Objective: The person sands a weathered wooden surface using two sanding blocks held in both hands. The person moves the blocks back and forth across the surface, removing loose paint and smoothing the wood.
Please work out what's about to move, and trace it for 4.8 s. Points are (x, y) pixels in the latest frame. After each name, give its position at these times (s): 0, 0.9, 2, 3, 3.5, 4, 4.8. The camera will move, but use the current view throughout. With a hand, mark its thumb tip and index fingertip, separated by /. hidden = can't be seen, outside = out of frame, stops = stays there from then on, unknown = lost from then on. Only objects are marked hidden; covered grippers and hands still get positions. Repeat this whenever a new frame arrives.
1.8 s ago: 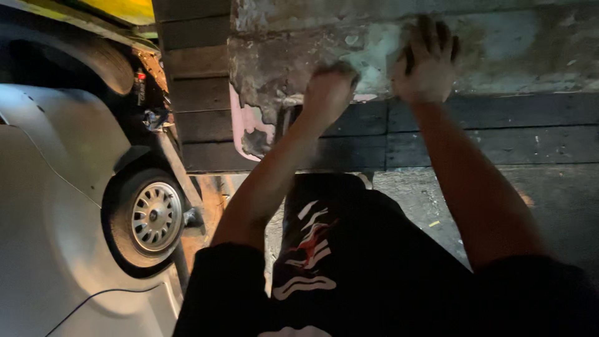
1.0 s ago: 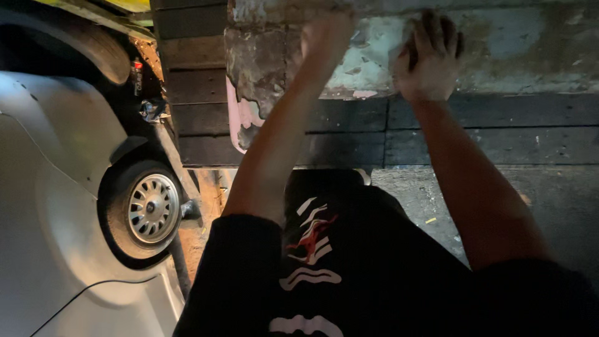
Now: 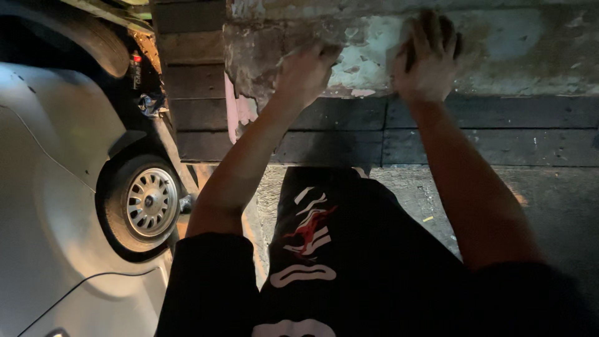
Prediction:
small dark sanding block: (326, 52) (330, 32) (335, 36) (331, 47) (335, 57) (337, 55) (334, 31)
left hand: (327, 68)/(339, 51) (348, 50)/(339, 42) (356, 56)/(333, 56) (350, 52)/(341, 51) (356, 69)/(346, 64) (356, 62)/(345, 60) (350, 40)/(330, 48)

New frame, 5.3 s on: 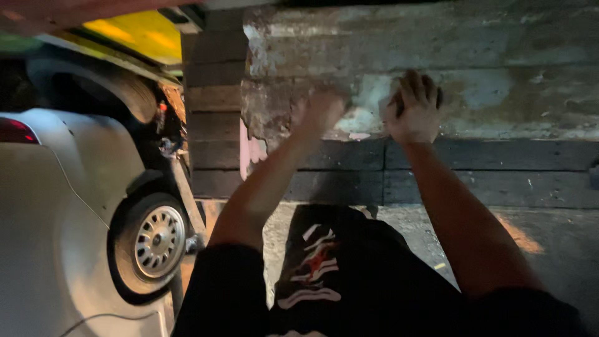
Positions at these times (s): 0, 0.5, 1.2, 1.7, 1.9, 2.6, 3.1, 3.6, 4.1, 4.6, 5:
small dark sanding block: (337, 97) (345, 107) (338, 85) (346, 90) (351, 110) (347, 91) (338, 85) (348, 97) (351, 86) (354, 84) (356, 70)
left hand: (352, 105)/(343, 100) (362, 114)/(348, 104) (352, 92)/(337, 93) (365, 98)/(347, 100) (368, 114)/(352, 108) (367, 97)/(348, 101) (357, 92)/(337, 99) (365, 96)/(348, 100) (366, 88)/(350, 92) (367, 86)/(351, 97) (365, 75)/(349, 83)

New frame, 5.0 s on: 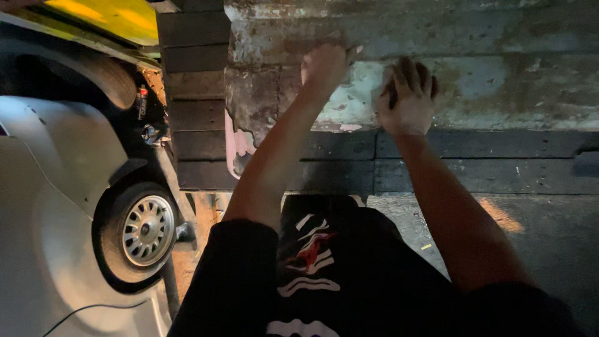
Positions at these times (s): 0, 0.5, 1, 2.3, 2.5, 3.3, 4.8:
small dark sanding block: (344, 54) (350, 61) (352, 64) (330, 76) (328, 75) (332, 87) (331, 76)
left hand: (354, 59)/(337, 68) (365, 66)/(345, 76) (365, 73)/(349, 80) (344, 79)/(331, 84) (342, 83)/(331, 88) (343, 92)/(335, 93) (347, 76)/(334, 86)

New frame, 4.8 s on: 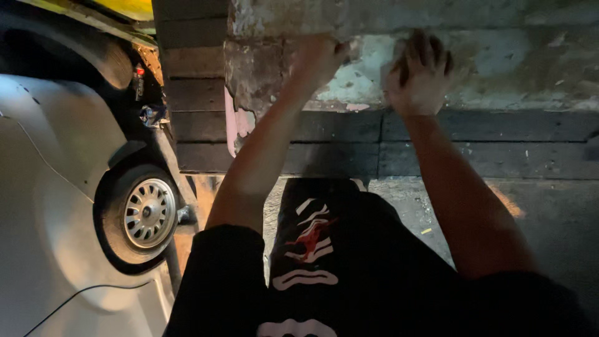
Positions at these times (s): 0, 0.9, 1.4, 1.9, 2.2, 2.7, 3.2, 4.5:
small dark sanding block: (335, 47) (324, 35) (347, 56) (347, 67) (332, 39) (341, 45) (336, 50) (327, 68)
left hand: (353, 46)/(339, 59) (338, 47)/(330, 48) (358, 65)/(350, 63) (348, 72)/(343, 74) (340, 43)/(340, 37) (351, 47)/(347, 49) (343, 52)/(343, 50) (340, 75)/(337, 74)

